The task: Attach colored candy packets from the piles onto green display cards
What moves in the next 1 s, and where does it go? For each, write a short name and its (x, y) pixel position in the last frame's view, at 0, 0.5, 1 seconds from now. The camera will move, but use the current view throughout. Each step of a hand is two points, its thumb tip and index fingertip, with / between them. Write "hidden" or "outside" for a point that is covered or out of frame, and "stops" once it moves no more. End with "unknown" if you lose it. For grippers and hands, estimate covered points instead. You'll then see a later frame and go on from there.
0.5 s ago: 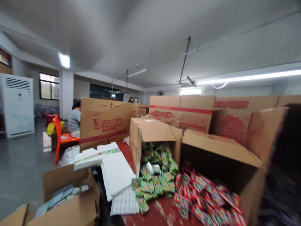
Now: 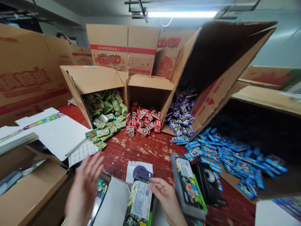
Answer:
green and black display card pack: (139, 207) (156, 142) (156, 142)
right hand: (151, 178)/(152, 174) (137, 196)/(133, 181) (139, 193)/(134, 194)

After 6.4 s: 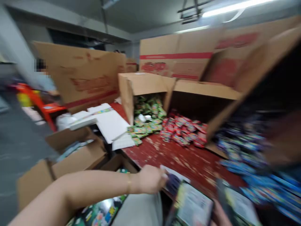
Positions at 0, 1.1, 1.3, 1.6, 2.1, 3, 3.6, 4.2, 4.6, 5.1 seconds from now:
green and black display card pack: (190, 212) outside outside outside outside outside (101, 181) (102, 162) (137, 203) (140, 210)
left hand: (170, 177)/(173, 188) (145, 203)/(140, 189) (147, 215)/(147, 210) (151, 205)/(148, 204) (155, 216)/(152, 208) (154, 188)/(150, 185) (126, 160)/(130, 165) (117, 141)/(128, 144) (151, 173)/(146, 164) (156, 183)/(152, 169)
right hand: (178, 199)/(192, 184) (156, 212)/(157, 207) (157, 217)/(159, 211) (159, 211)/(160, 212) (161, 215)/(160, 218) (161, 173)/(161, 173) (158, 170)/(158, 157) (163, 157)/(166, 149) (163, 164)/(167, 151) (159, 174)/(167, 156)

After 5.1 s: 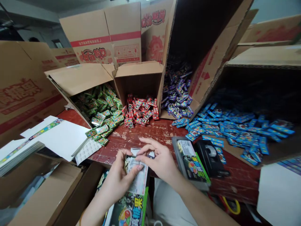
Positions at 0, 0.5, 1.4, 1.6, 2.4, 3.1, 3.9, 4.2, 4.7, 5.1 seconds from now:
green and black display card pack: (131, 196) (137, 183) (136, 182) (138, 169) (151, 188) (154, 211) (159, 224) (162, 222) (161, 222) (160, 219)
left hand: (138, 164)/(132, 155) (132, 164)/(126, 136) (73, 155)/(108, 135) (115, 209)/(116, 158) (150, 190)/(136, 161) (151, 175)/(152, 177) (158, 178)/(158, 180) (158, 180)/(160, 188) (166, 189)/(162, 188) (161, 180)/(160, 181)
right hand: (137, 157)/(140, 138) (147, 155)/(155, 133) (148, 155)/(154, 137) (161, 144)/(163, 133) (154, 166)/(159, 149) (165, 179)/(171, 167) (168, 181)/(174, 167) (170, 181)/(175, 167) (174, 189)/(178, 176) (167, 173)/(171, 178)

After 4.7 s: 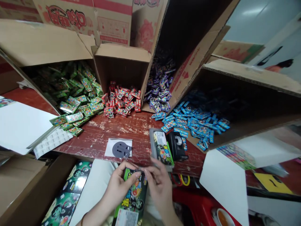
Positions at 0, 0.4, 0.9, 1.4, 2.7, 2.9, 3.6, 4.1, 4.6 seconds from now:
green and black display card pack: (132, 200) (131, 197) (129, 191) (213, 168) hidden hidden hidden hidden hidden
left hand: (139, 173)/(136, 172) (136, 166)/(135, 167) (133, 171)/(126, 162) (128, 130)/(129, 121) (136, 149)/(155, 159) (138, 150)/(155, 160) (134, 144)/(151, 154) (135, 155)/(136, 166) (106, 163)/(107, 154)
right hand: (146, 172)/(151, 161) (142, 159)/(145, 164) (129, 165)/(131, 162) (201, 167)/(202, 160) (150, 176)/(156, 184) (150, 177)/(158, 188) (149, 172)/(155, 175) (144, 170)/(136, 169) (140, 139)/(138, 137)

